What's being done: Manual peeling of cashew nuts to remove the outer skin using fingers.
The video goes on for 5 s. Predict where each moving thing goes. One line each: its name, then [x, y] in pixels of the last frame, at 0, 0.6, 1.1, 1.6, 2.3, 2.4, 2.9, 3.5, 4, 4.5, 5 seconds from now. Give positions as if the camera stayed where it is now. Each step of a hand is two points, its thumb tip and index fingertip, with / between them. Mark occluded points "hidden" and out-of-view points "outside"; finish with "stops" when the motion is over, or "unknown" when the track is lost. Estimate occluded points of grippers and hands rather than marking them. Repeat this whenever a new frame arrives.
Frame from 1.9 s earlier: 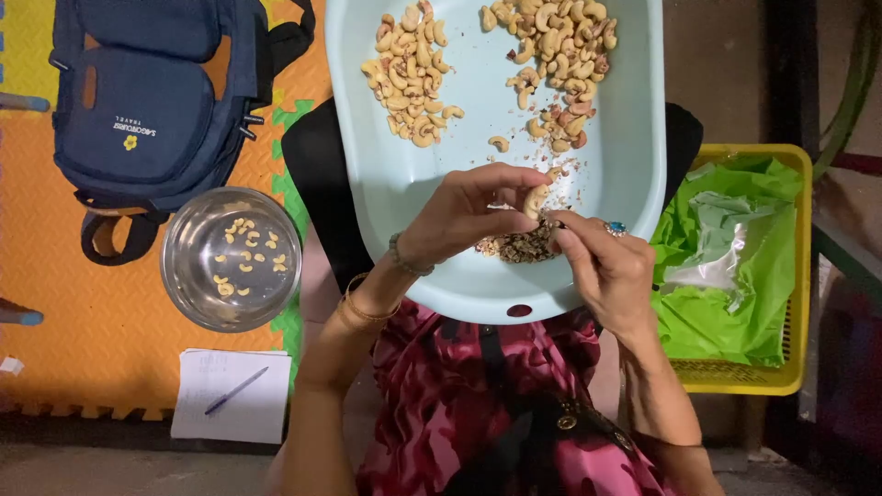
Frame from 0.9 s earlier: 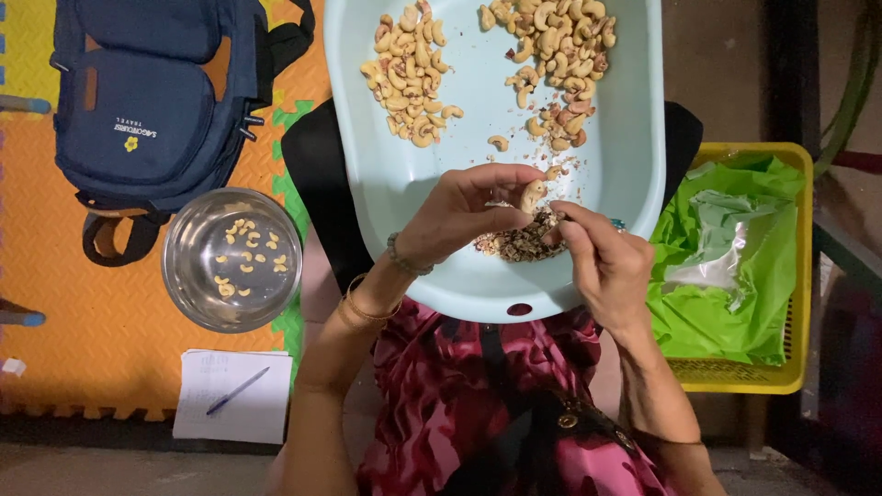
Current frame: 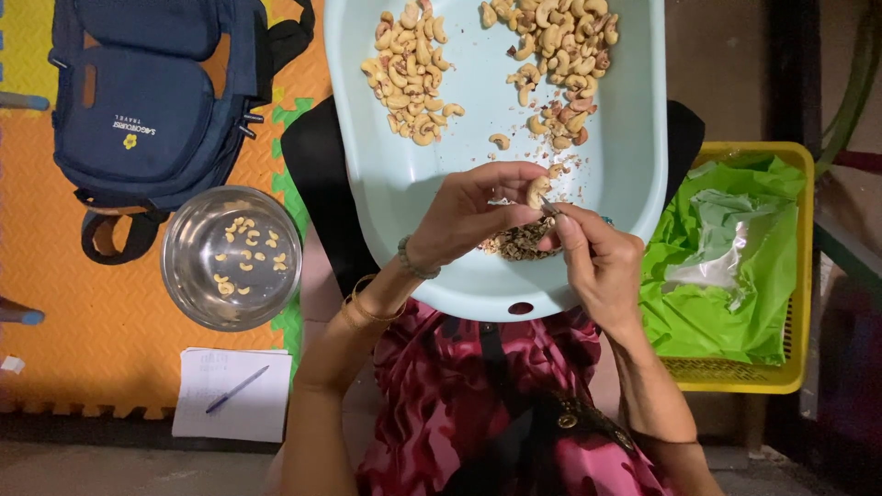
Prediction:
small dark-handled knife: [555, 214] [561, 218] [568, 221] [563, 216] [563, 216] [564, 216] [587, 209] [575, 211] [576, 209] [572, 207] [565, 213]
pale curved cashew: [536, 192] [537, 198] [289, 180] [284, 210] [278, 250] stops
plump cashew: hidden hidden hidden hidden hidden hidden [537, 154] [564, 182] [560, 182] [547, 198] [542, 201]
left hand: [532, 217]/[539, 176] [532, 218]/[545, 178] [294, 194]/[283, 172] [319, 133]/[303, 114] [475, 16]/[485, 11] [483, 11]/[500, 12] [533, 168]/[533, 152] [552, 205]/[553, 180] [551, 202]/[551, 182] [539, 215]/[538, 196] [537, 218]/[537, 198]
right hand: [564, 215]/[544, 206] [566, 222]/[554, 215] [573, 228]/[565, 219] [567, 224]/[562, 214] [565, 223]/[568, 211] [566, 223]/[567, 209] [586, 209]/[573, 191] [580, 218]/[573, 201] [579, 212]/[573, 195] [575, 210]/[566, 200] [568, 217]/[560, 204]

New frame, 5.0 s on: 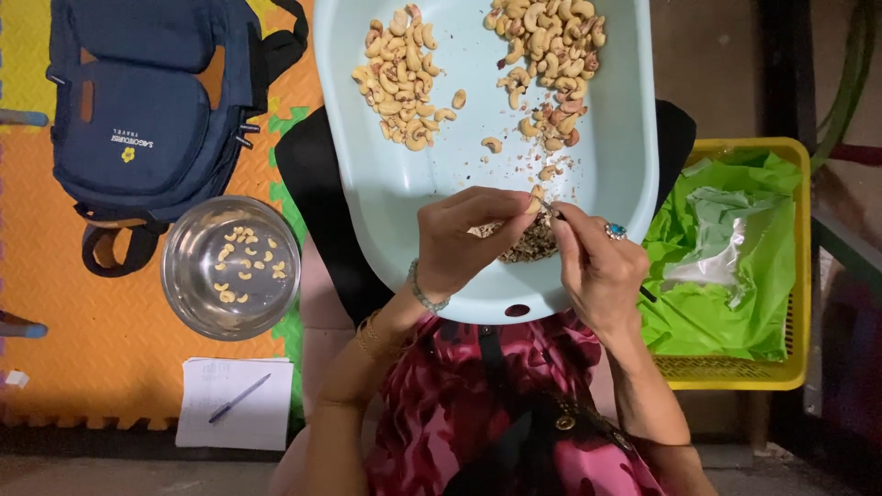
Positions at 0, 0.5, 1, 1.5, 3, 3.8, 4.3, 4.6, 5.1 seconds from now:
left hand: [528, 221]/[527, 201] [518, 222]/[515, 201] [521, 219]/[515, 197] [524, 230]/[518, 209] [523, 233]/[512, 211] [531, 230]/[533, 197] stops

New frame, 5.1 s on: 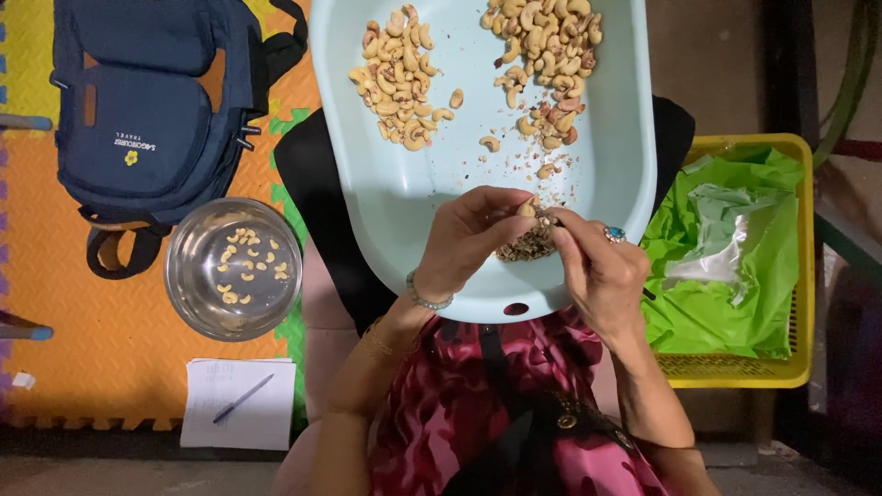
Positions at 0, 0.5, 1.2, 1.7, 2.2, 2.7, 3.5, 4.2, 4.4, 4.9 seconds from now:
left hand: [527, 229]/[528, 200] [528, 228]/[519, 204] [524, 236]/[519, 216] [524, 227]/[516, 204] [523, 229]/[518, 207] [523, 220]/[530, 199] [527, 231]/[531, 200] [525, 231]/[520, 201] [531, 243]/[527, 214] [521, 231]/[527, 206]

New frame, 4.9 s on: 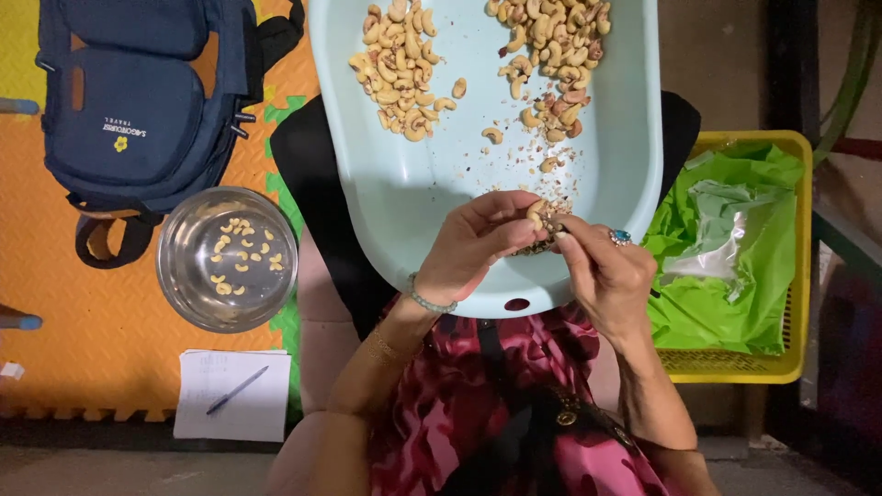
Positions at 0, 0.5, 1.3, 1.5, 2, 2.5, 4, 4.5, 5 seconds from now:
plump cashew: [535, 214] [532, 209] [531, 209] [526, 210] [528, 218] [532, 226] stops
left hand: [525, 227]/[531, 201] [529, 228]/[524, 201] [530, 229]/[522, 206] [528, 229]/[521, 206] [521, 228]/[525, 204] [521, 236]/[524, 207] [527, 244]/[527, 216] [532, 246]/[526, 219] [521, 236]/[531, 216]

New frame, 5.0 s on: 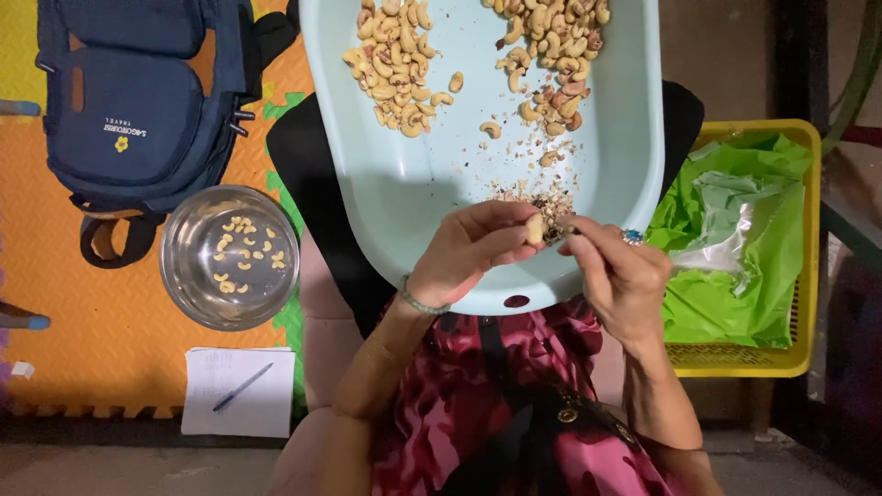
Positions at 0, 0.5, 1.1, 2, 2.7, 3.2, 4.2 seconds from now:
small dark-handled knife: [572, 231] [564, 237] [566, 224] [583, 222] [581, 224] [583, 223] [590, 223]
plump cashew: [535, 229] [532, 234] [249, 251] hidden hidden hidden hidden
left hand: [521, 233]/[531, 212] [514, 233]/[527, 214] [258, 257]/[242, 246] [578, 69]/[598, 60] [539, 56]/[574, 41] [564, 65]/[581, 60] [545, 198]/[561, 168]
right hand: [574, 232]/[561, 219] [566, 240]/[556, 227] [567, 229]/[556, 218] [577, 231]/[580, 207] [575, 231]/[576, 210] stops

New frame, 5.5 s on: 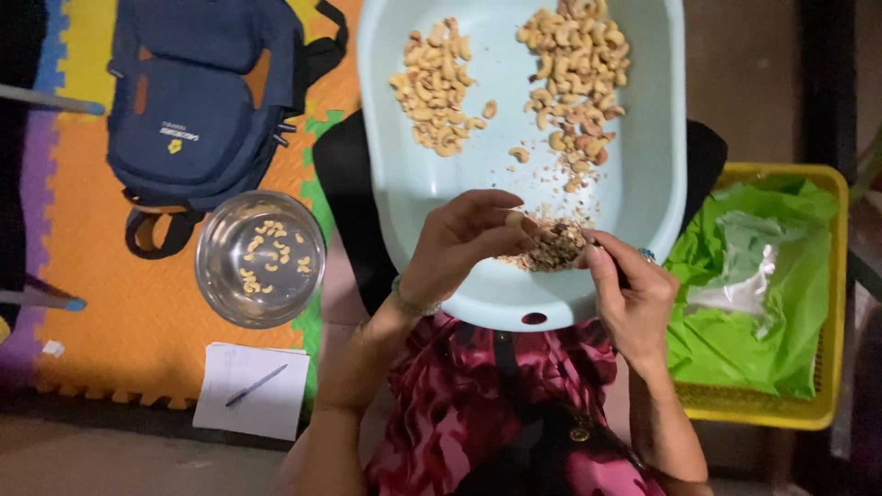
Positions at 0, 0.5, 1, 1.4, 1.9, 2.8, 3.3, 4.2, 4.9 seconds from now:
small dark-handled knife: [595, 244] [557, 249] [593, 238] [594, 240] [599, 242] [606, 241] [639, 232] [613, 231] [595, 227]
ivory curved cashew: [521, 223] [557, 180] [302, 168] [279, 232] hidden hidden hidden hidden hidden
small tan cashew: hidden hidden hidden hidden hidden hidden [608, 207] [584, 206] [565, 209]
left hand: [517, 233]/[517, 199] [540, 187]/[563, 151] [302, 175]/[304, 157] [300, 229]/[279, 213] [561, 72]/[564, 66] [580, 108]/[597, 97] [589, 215]/[600, 203] [562, 217]/[584, 196] [554, 222]/[564, 203]
right hand: [594, 250]/[586, 236] [557, 255]/[549, 242] [592, 241]/[582, 225] [594, 245]/[584, 229] [592, 251]/[594, 228] [604, 247]/[595, 231] [609, 218]/[622, 201] [615, 232]/[605, 217] [598, 228]/[592, 215]

